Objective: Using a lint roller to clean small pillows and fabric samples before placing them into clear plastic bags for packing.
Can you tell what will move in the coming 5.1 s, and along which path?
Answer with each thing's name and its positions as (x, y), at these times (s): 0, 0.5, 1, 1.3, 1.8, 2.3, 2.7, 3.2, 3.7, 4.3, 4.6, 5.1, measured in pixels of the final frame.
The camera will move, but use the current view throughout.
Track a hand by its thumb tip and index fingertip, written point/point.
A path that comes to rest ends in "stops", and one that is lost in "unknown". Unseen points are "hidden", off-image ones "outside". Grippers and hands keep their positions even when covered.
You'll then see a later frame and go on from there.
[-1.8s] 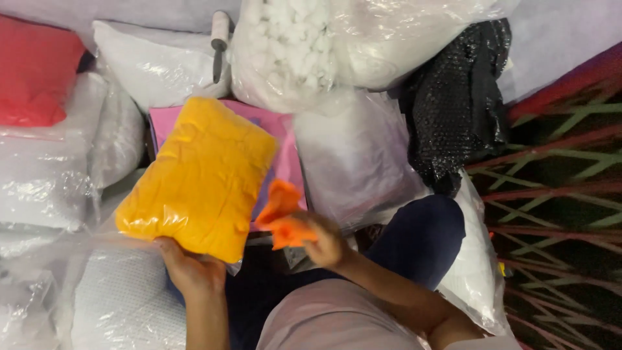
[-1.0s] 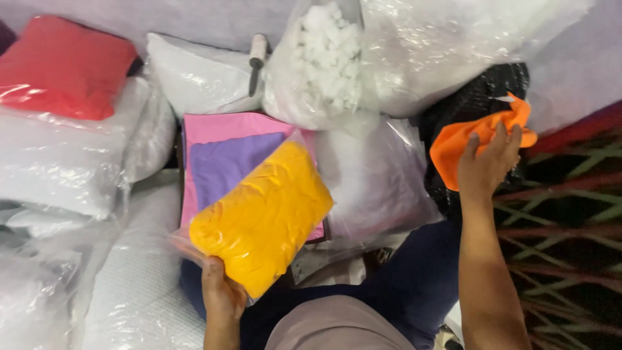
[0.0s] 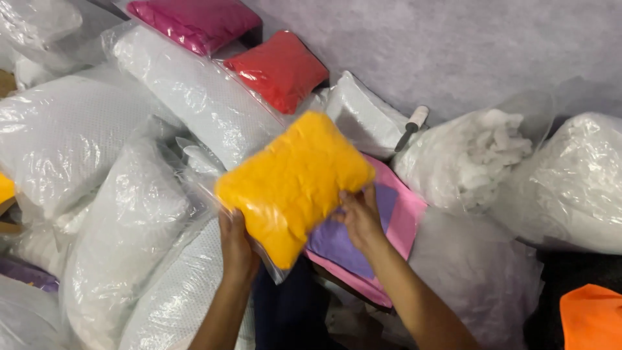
yellow pillow in clear plastic bag: (294, 187) (262, 63) stops
purple fabric square: (352, 233) (352, 233) (352, 233) (352, 233) (352, 233) (349, 219) (353, 216) (359, 205) (360, 204) (370, 223) (379, 220) (400, 230)
left hand: (234, 206)/(233, 190) (255, 137)/(239, 119) (345, 282)/(351, 252) (349, 280)/(351, 260) (346, 275)/(351, 260) (342, 257)/(342, 252) (347, 265)/(352, 257) (347, 266)/(349, 258) (346, 261)/(346, 261) (347, 262)/(350, 252) (322, 240)/(327, 235) (326, 223)/(324, 219)
right hand: (341, 189)/(356, 173) (334, 185)/(340, 168) (388, 305)/(392, 291) (392, 306)/(396, 295) (398, 299)/(407, 290) (382, 296)/(386, 282) (364, 300)/(373, 281) (362, 302)/(371, 282) (362, 299)/(371, 283) (376, 262)/(374, 250) (395, 254)/(397, 244) (429, 251)/(434, 241)

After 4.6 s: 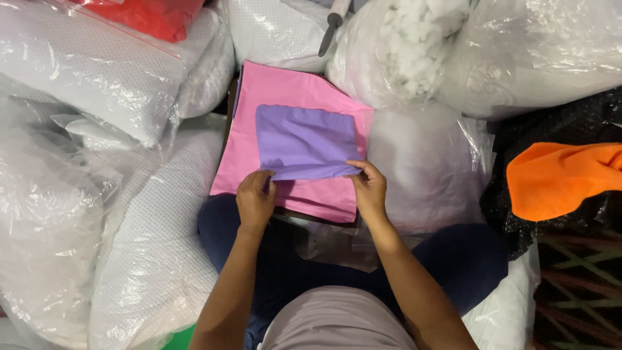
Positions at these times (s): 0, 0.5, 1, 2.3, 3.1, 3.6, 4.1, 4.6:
purple fabric square: (307, 144) (320, 145) (341, 149) (333, 168) (343, 167) (339, 173) (342, 169) (341, 166)
lint roller: (333, 21) (333, 21) (333, 21) (333, 21) (326, 177) (356, 133) (353, 189) (410, 183)
left hand: (270, 180)/(273, 174) (260, 163)/(257, 160) (277, 130)/(273, 119) (280, 186)/(280, 175) (278, 184)/(277, 179) (278, 189)/(275, 183) (283, 187)/(275, 176) (303, 202)/(303, 186)
right hand: (347, 172)/(346, 161) (376, 159)/(379, 147) (418, 143)/(420, 141) (327, 54)/(322, 66) (339, 191)/(346, 187) (357, 156)/(364, 155) (368, 205)/(373, 198) (409, 206)/(416, 207)

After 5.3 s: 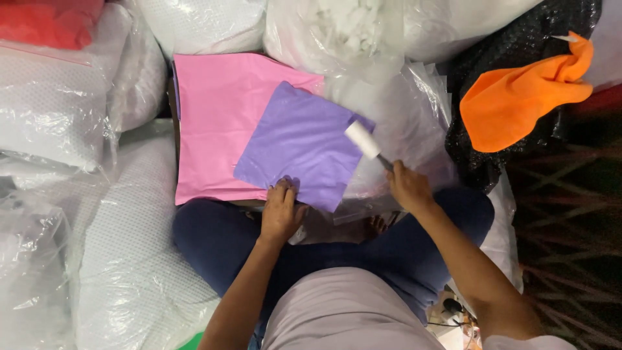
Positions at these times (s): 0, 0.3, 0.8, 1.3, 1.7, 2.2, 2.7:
purple fabric square: (304, 145) (302, 146) (313, 139) (329, 189) (339, 154) (315, 156) (315, 150)
lint roller: (373, 153) (379, 147) (398, 160) (387, 166) (471, 126) (398, 146) (330, 124)
left hand: (308, 209)/(296, 187) (310, 209)/(306, 188) (302, 164)/(308, 154) (325, 162)/(321, 160) (277, 150)/(278, 166) (260, 155)/(241, 148) (273, 172)/(259, 156)
right hand: (387, 174)/(395, 171) (389, 168)/(397, 169) (373, 179)/(381, 179) (353, 192)/(361, 195) (419, 141)/(426, 149) (374, 159)/(380, 166) (334, 146)/(341, 143)

